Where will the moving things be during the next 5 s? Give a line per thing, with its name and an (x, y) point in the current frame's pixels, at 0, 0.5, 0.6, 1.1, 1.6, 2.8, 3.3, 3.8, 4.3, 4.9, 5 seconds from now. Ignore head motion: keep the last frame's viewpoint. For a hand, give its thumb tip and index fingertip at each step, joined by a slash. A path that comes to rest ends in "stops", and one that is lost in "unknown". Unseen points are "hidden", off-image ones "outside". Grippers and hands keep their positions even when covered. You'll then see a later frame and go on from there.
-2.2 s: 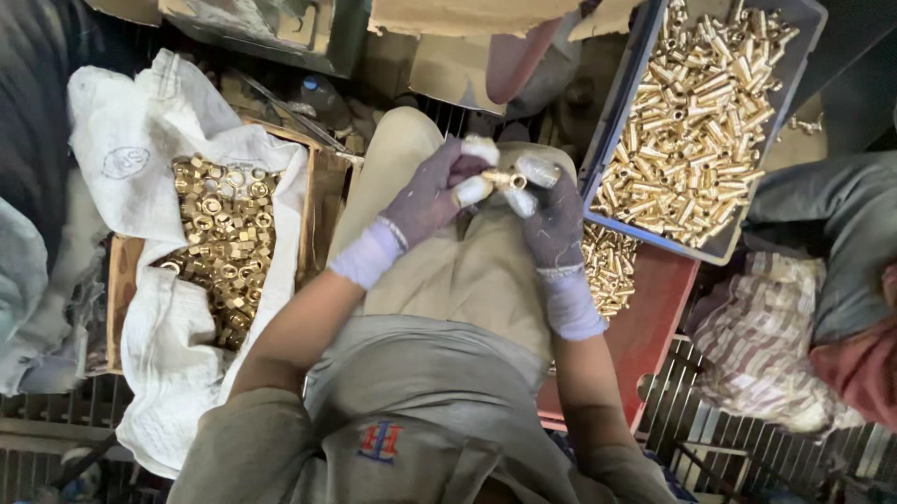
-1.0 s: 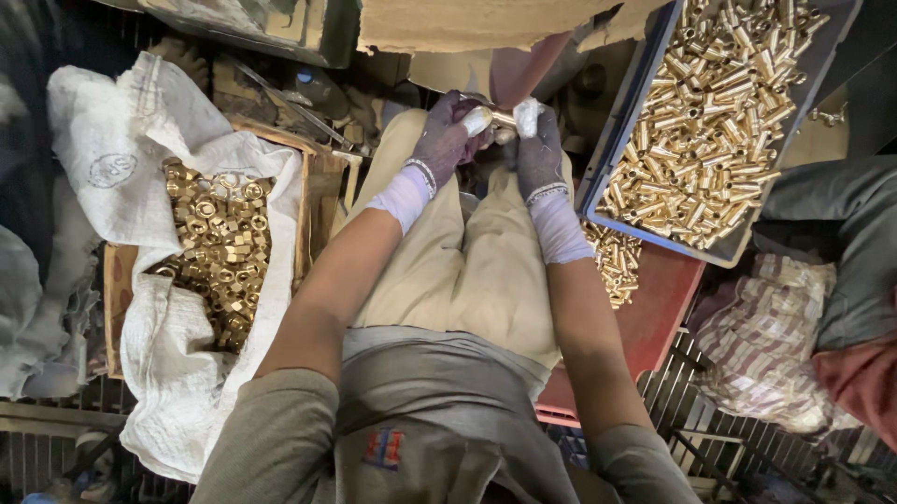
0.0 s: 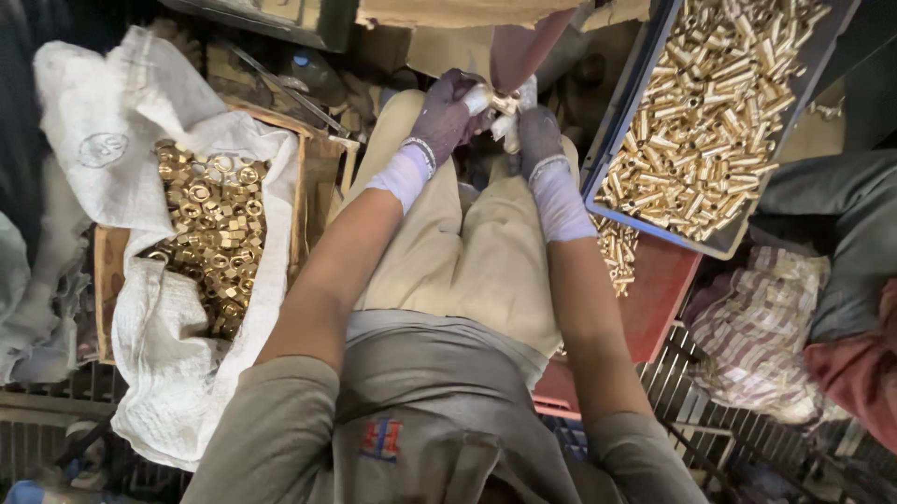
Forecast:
brass elbow fitting: (503, 102) (529, 116) (525, 114) (506, 105) (500, 102) (506, 99) (506, 108) (566, 165) hidden hidden hidden
maroon cloth rag: (476, 120) (476, 136) (481, 136) (479, 118) (481, 117) hidden (480, 102) (554, 167) (623, 264) (689, 252) (689, 252)
left hand: (483, 93)/(482, 88) (483, 131)/(492, 103) (491, 136)/(496, 113) (493, 103)/(496, 97) (490, 100)/(492, 85) (496, 107)/(490, 84) (492, 98)/(494, 87) (541, 172)/(546, 140) (570, 210)/(593, 210) (507, 196)/(496, 147) (543, 240)/(536, 179)
right hand: (524, 103)/(509, 105) (525, 129)/(534, 96) (515, 130)/(532, 99) (518, 122)/(541, 88) (521, 101)/(525, 82) (514, 108)/(524, 90) (531, 111)/(517, 101) (558, 190)/(577, 154) (635, 272)/(655, 256) (648, 246)/(687, 230) (644, 246)/(689, 232)

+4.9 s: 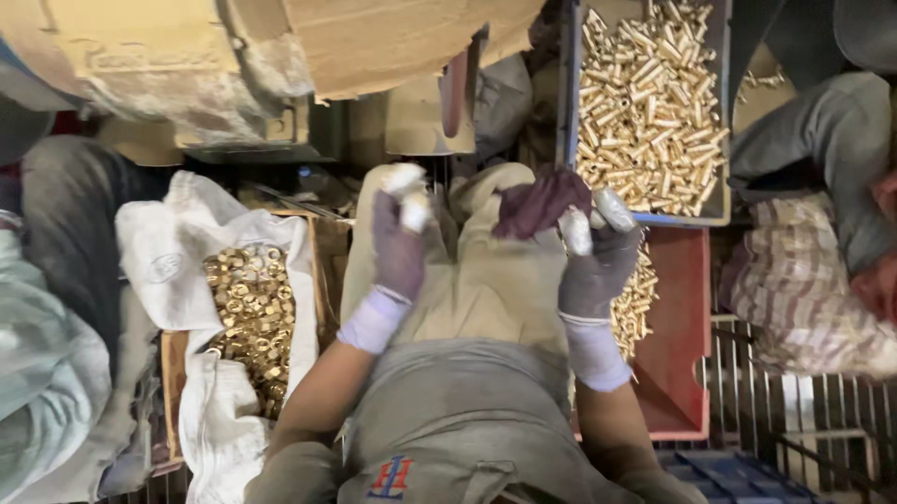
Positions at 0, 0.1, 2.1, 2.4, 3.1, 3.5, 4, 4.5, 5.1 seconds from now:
brass elbow fitting: hidden hidden (520, 170) (461, 193) (471, 185) (463, 133) stops
maroon cloth rag: (540, 204) (540, 204) hidden (391, 195) (417, 177) (420, 127) (428, 131) (434, 135) (435, 133)
left hand: (439, 209)/(419, 174) (479, 237)/(457, 189) unknown
right hand: (572, 218)/(601, 194) (566, 218)/(601, 195) (525, 177)/(518, 168) (472, 193)/(465, 176) (473, 191)/(481, 162) (479, 142)/(487, 117) (475, 126)/(478, 104) (478, 121)/(475, 110) (489, 120)/(484, 117)

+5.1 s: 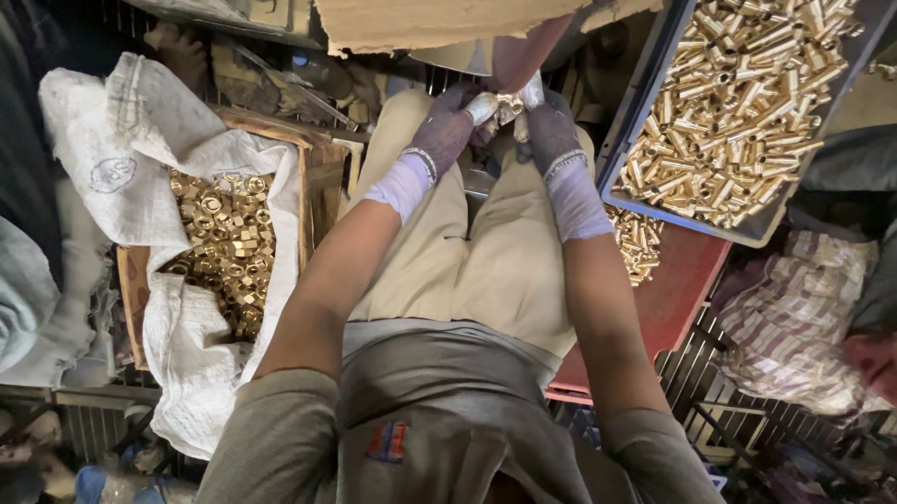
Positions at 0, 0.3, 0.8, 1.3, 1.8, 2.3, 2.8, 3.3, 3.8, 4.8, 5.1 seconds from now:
brass elbow fitting: (507, 105) (510, 106) (541, 129) (523, 117) (518, 105) (512, 105) (514, 108) (509, 118) (513, 109) hidden hidden
maroon cloth rag: (484, 130) (489, 129) (497, 126) (490, 131) (489, 132) hidden hidden hidden hidden (472, 180) (426, 165)
left hand: (489, 99)/(492, 98) (491, 104)/(493, 98) (497, 149)/(482, 103) (503, 122)/(503, 111) (499, 108)/(501, 99) (498, 107)/(498, 94) (499, 110)/(498, 101) (502, 104)/(500, 86) (500, 100)/(500, 94) (489, 190)/(483, 171) (450, 180)/(451, 160)
right hand: (536, 101)/(527, 91) (527, 102)/(514, 100) (532, 149)/(542, 113) (530, 133)/(543, 105) (521, 114)/(535, 93) (525, 107)/(526, 88) (524, 123)/(533, 98) (521, 108)/(521, 96) (528, 102)/(517, 96) (691, 250)/(714, 238) (625, 172)/(633, 159)

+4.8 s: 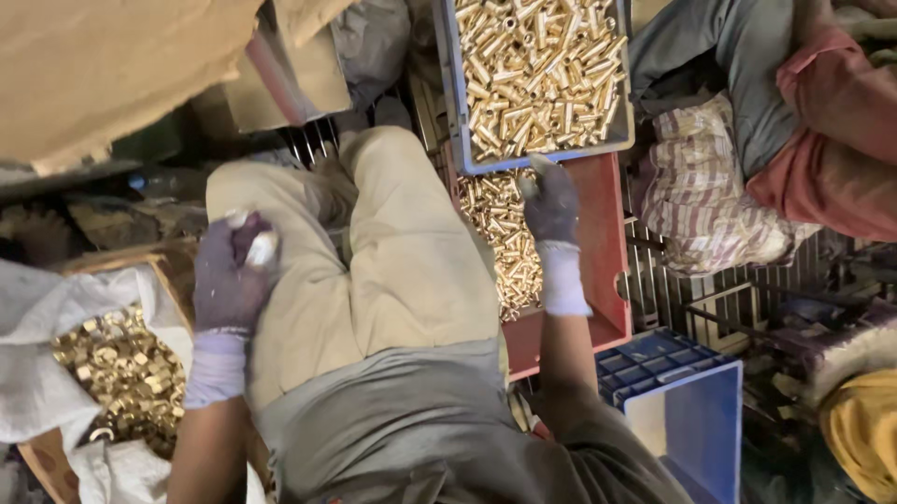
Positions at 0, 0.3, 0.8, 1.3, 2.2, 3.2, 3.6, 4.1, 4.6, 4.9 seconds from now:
brass elbow fitting: hidden hidden (459, 146) (281, 203) (301, 133) (308, 134) (305, 156) (317, 146) (312, 136) (305, 128)
maroon cloth rag: (248, 235) (223, 240) (229, 232) (242, 203) (269, 147) hidden hidden (287, 157) (298, 174) hidden
left hand: (270, 235)/(258, 220) (256, 241)/(249, 222) (281, 227)/(271, 209) (274, 212)/(271, 180) (280, 142)/(274, 131) (273, 137)/(268, 127) (287, 156)/(276, 140) (304, 169)/(294, 141) (292, 148)/(292, 138) (289, 141)/(288, 130)
right hand: (523, 181)/(533, 161) (451, 142)/(453, 128) (435, 156)/(440, 134) (289, 235)/(273, 199) (310, 133)/(313, 112) (339, 143)/(332, 125) (317, 147)/(311, 138) (315, 156)/(312, 126) (341, 142)/(331, 117) (321, 135)/(314, 111)

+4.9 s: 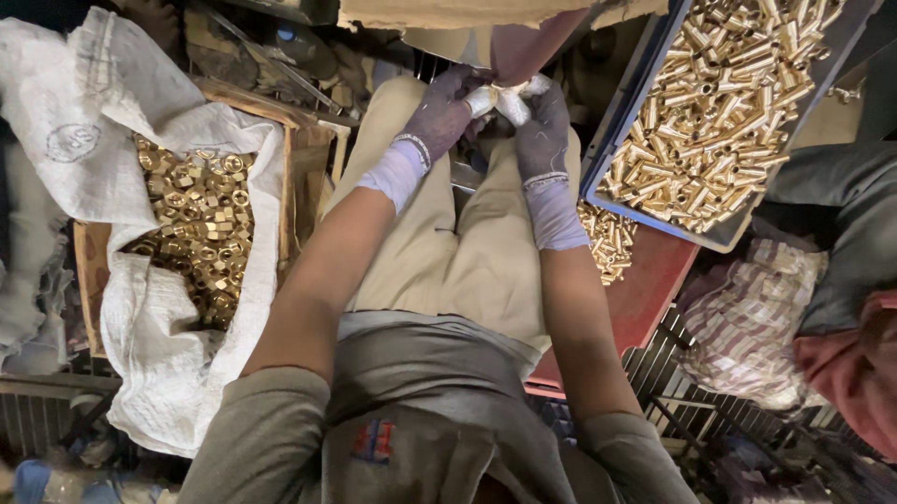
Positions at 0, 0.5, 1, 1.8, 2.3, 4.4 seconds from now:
brass elbow fitting: (507, 88) (501, 95) (503, 98) (503, 101) (653, 270) hidden
maroon cloth rag: hidden hidden hidden hidden (622, 259) (493, 161)
left hand: (492, 95)/(491, 80) (487, 92)/(488, 82) (490, 96)/(488, 88) (487, 89)/(487, 84) (628, 277)/(649, 241) (519, 181)/(522, 140)
right hand: (512, 102)/(522, 77) (520, 87)/(520, 70) (510, 109)/(523, 86) (508, 119)/(513, 106) (652, 276)/(676, 253) (542, 196)/(554, 169)

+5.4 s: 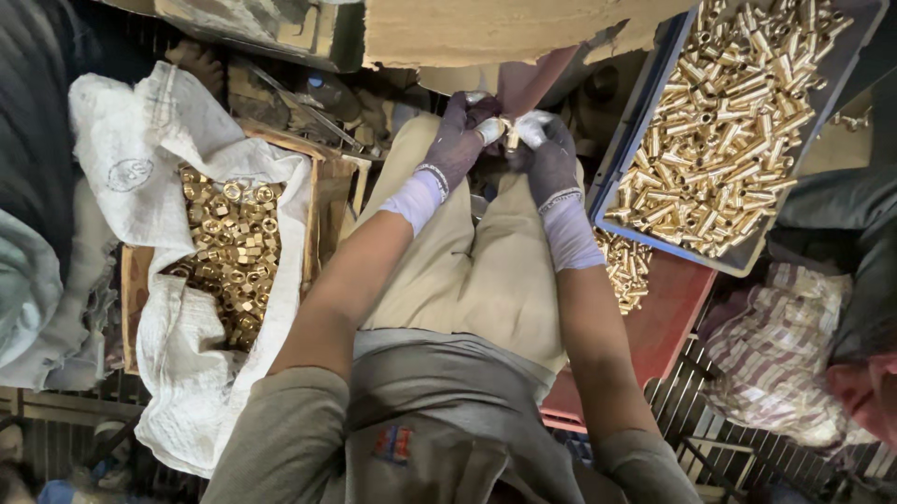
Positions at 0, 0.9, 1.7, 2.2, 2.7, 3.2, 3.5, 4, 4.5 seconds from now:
brass elbow fitting: (510, 134) (512, 126) (524, 148) (526, 229) (517, 122) (515, 121) (518, 125) (510, 124) (565, 189)
maroon cloth rag: (484, 115) (488, 113) (502, 137) (487, 216) (489, 115) (490, 135) (491, 143) (492, 141) (525, 184)
left hand: (498, 124)/(487, 97) (503, 123)/(490, 95) (515, 157)/(510, 128) (508, 230)/(514, 194) (501, 122)/(499, 104) (498, 118)/(494, 108) (497, 120)/(495, 111) (495, 117)/(481, 98) (537, 204)/(540, 166)
right hand: (523, 135)/(523, 115) (533, 133)/(535, 103) (525, 167)/(529, 143) (529, 244)/(551, 201) (526, 133)/(540, 113) (538, 125)/(534, 102) (517, 142)/(524, 112) (530, 129)/(526, 117) (576, 205)/(580, 189)

